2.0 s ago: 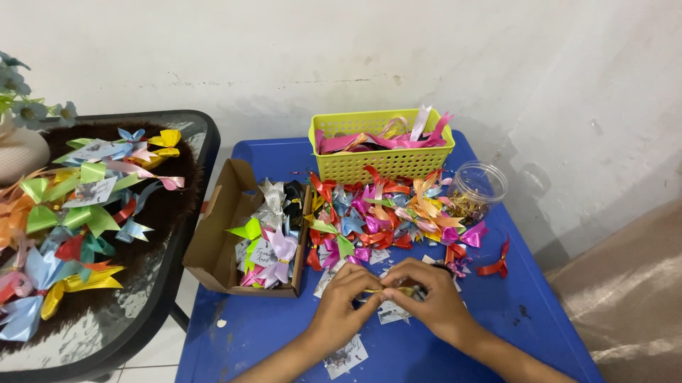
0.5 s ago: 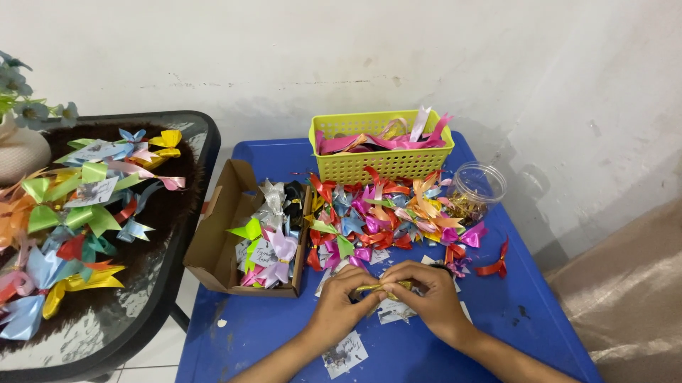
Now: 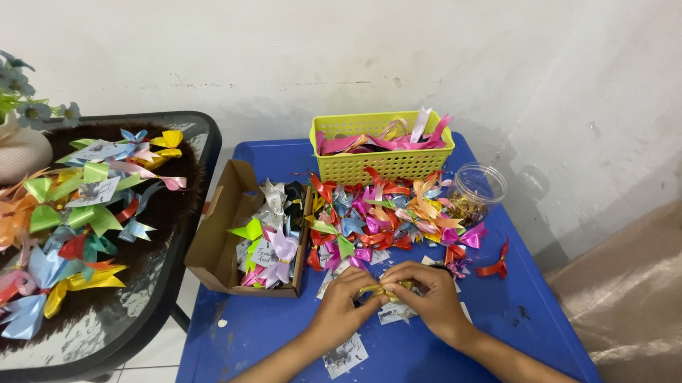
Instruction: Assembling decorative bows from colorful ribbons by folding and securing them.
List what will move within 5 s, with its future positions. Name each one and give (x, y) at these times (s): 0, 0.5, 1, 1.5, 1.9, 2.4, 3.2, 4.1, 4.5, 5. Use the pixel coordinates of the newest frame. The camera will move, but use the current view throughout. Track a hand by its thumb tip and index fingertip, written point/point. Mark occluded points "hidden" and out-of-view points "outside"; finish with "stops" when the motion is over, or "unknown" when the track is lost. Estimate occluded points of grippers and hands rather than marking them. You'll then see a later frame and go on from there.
left hand: (390, 297)/(389, 293) (381, 286)/(382, 285) (385, 291)/(381, 288) (376, 282)/(373, 283) (376, 282)/(371, 284) (379, 286)/(374, 285) (381, 288)/(374, 289) (380, 288)/(377, 283) stops
right hand: (386, 285)/(381, 281) (388, 284)/(381, 281) (387, 284)/(382, 284) (382, 291)/(376, 278) (379, 300)/(378, 281) (380, 296)/(381, 289) (380, 294)/(376, 289) (381, 292)/(377, 290) (381, 290)/(374, 279) (383, 287)/(375, 276)

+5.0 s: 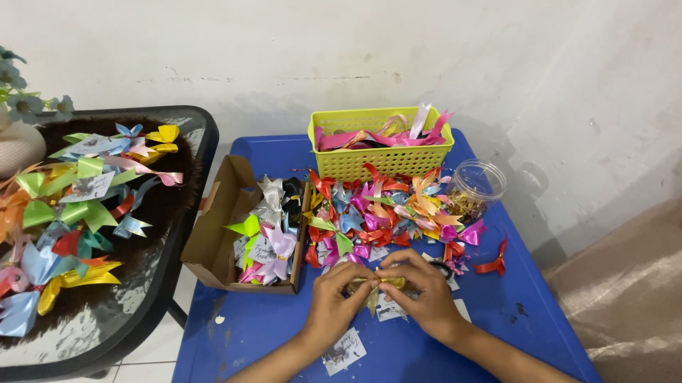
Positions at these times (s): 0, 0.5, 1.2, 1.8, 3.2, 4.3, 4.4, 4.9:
gold ribbon bow: (376, 286) (377, 285) (379, 285) (379, 283) (348, 254) stops
white tag with script and floral print: (343, 351) (343, 351) (343, 351) (343, 351) (343, 342) (352, 330) (353, 331) (356, 336)
left hand: (376, 281)/(379, 280) (379, 283)/(376, 280) (383, 288)/(383, 276) (384, 286)/(380, 278) (350, 260)/(350, 256) (343, 255)/(342, 252) stops
right hand: (383, 284)/(374, 273) (381, 286)/(378, 282) (381, 285)/(382, 283) (380, 284)/(381, 284) (354, 367)/(338, 348) (361, 329)/(343, 298) (364, 335)/(345, 308) (365, 308)/(359, 289)

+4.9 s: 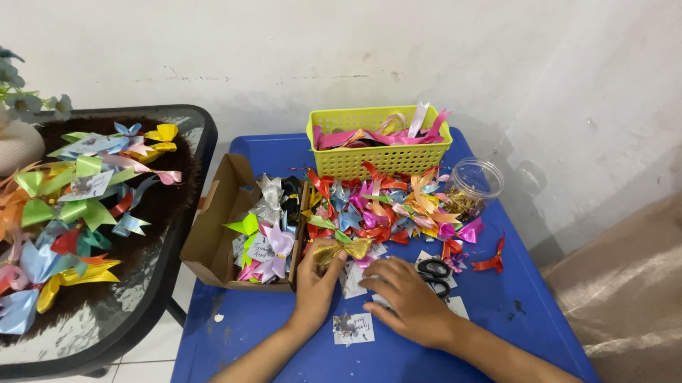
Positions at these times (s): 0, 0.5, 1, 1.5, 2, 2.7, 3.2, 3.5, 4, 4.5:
gold ribbon bow: (343, 249) (343, 250) (347, 252) (362, 266) (361, 264) (374, 284) (369, 278) (369, 278) (362, 269) (354, 259)
white paper tag: (357, 285) (356, 294) (359, 293) (361, 298) (363, 295) (368, 297) stops
left hand: (343, 253)/(342, 249) (344, 254)/(343, 251) (347, 254)/(344, 252) (364, 269)/(364, 265) (362, 269)/(362, 259) (373, 288)/(376, 276) (368, 281)/(371, 269) (370, 282)/(373, 269) (364, 275)/(367, 262) (358, 264)/(359, 259)
right hand: (364, 306)/(358, 287) (363, 318)/(356, 310) (358, 320)/(374, 285) (370, 307)/(370, 291) (376, 298)/(371, 292) (397, 284)/(387, 276) (391, 277)/(390, 274) (394, 276)/(389, 273) (377, 327)/(370, 297) (375, 320)/(360, 286)

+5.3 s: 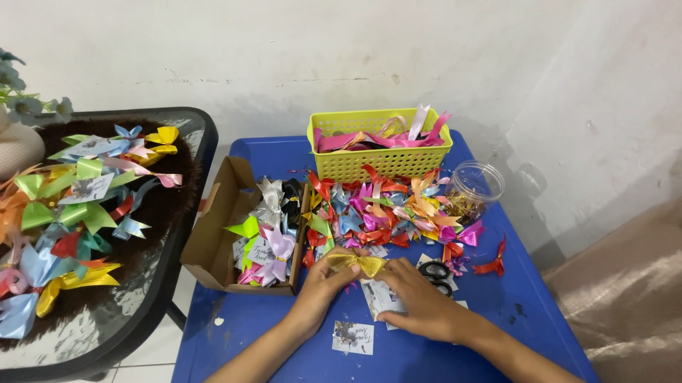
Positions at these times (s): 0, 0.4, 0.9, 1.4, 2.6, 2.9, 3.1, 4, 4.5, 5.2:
gold ribbon bow: (356, 262) (357, 262) (363, 272) (364, 273) (365, 275) (372, 282) (377, 290) (381, 297) stops
small white printed tag: hidden hidden hidden hidden (399, 257) (407, 247) (400, 260) (392, 276) (390, 281) (386, 280)
white tag with dark print: (385, 299) (388, 298) (391, 303) (393, 303) (425, 331) stops
left hand: (360, 267)/(364, 261) (360, 268)/(361, 261) (364, 278)/(365, 268) (365, 279)/(367, 269) (369, 279)/(369, 272) (372, 285)/(372, 278) (376, 289)/(379, 286) (381, 297)/(382, 295) (382, 300)/(383, 293) (378, 291)/(374, 283)
right hand: (377, 315)/(368, 277) (376, 317)/(374, 288) (378, 319)/(372, 268) (378, 319)/(369, 272) (401, 261)/(395, 237) (416, 243)/(412, 218) (409, 253)/(407, 236) (398, 264)/(392, 256) (397, 265)/(388, 260) (395, 266)/(384, 266)

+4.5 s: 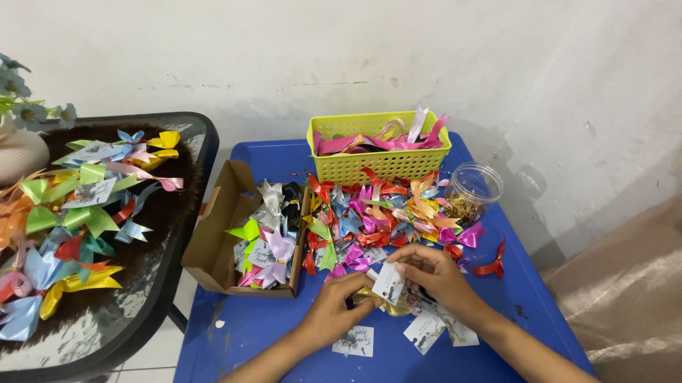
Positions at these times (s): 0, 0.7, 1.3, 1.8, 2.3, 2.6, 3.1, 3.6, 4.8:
gold ribbon bow: (382, 300) (379, 296) (381, 291) (377, 283) (376, 281) (371, 282) (370, 281) (372, 286) (376, 291)
small white printed tag: (389, 283) (385, 282) hidden hidden hidden hidden hidden hidden (375, 309)
left hand: (381, 302)/(382, 295) (376, 293)/(373, 285) (374, 289)/(371, 284) (368, 281)/(365, 278) (371, 286)/(372, 276) (369, 291)/(371, 260) (375, 293)/(375, 259) (384, 300)/(382, 275) (376, 289)/(379, 287)
right hand: (396, 267)/(387, 262) (394, 268)/(383, 268) (391, 270)/(377, 273) (381, 295)/(374, 270) (384, 283)/(380, 277) (384, 282)/(379, 278) (387, 282)/(381, 267) (385, 284)/(378, 277) (380, 288)/(374, 286)

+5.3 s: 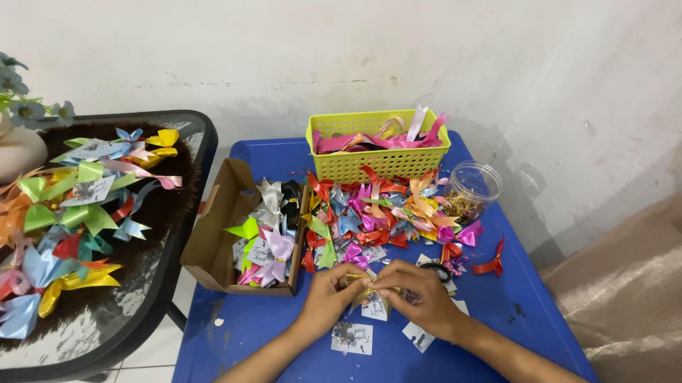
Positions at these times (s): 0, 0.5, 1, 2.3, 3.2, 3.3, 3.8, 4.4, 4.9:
gold ribbon bow: (372, 286) (370, 280) (375, 292) (311, 230) hidden hidden hidden hidden hidden
small white printed tag: (374, 306) (373, 304) (375, 308) (293, 246) hidden hidden hidden hidden hidden
left hand: (371, 283)/(374, 281) (368, 275)/(368, 277) (376, 289)/(379, 287) (298, 228)/(304, 222) (286, 231)/(288, 208) (303, 237)/(303, 210) (294, 245)/(289, 213) (321, 249)/(299, 204) (299, 248)/(304, 221)
right hand: (382, 289)/(369, 288) (379, 297)/(368, 300) (377, 291)/(380, 298) (381, 285)/(374, 296) (376, 288)/(372, 301) stops

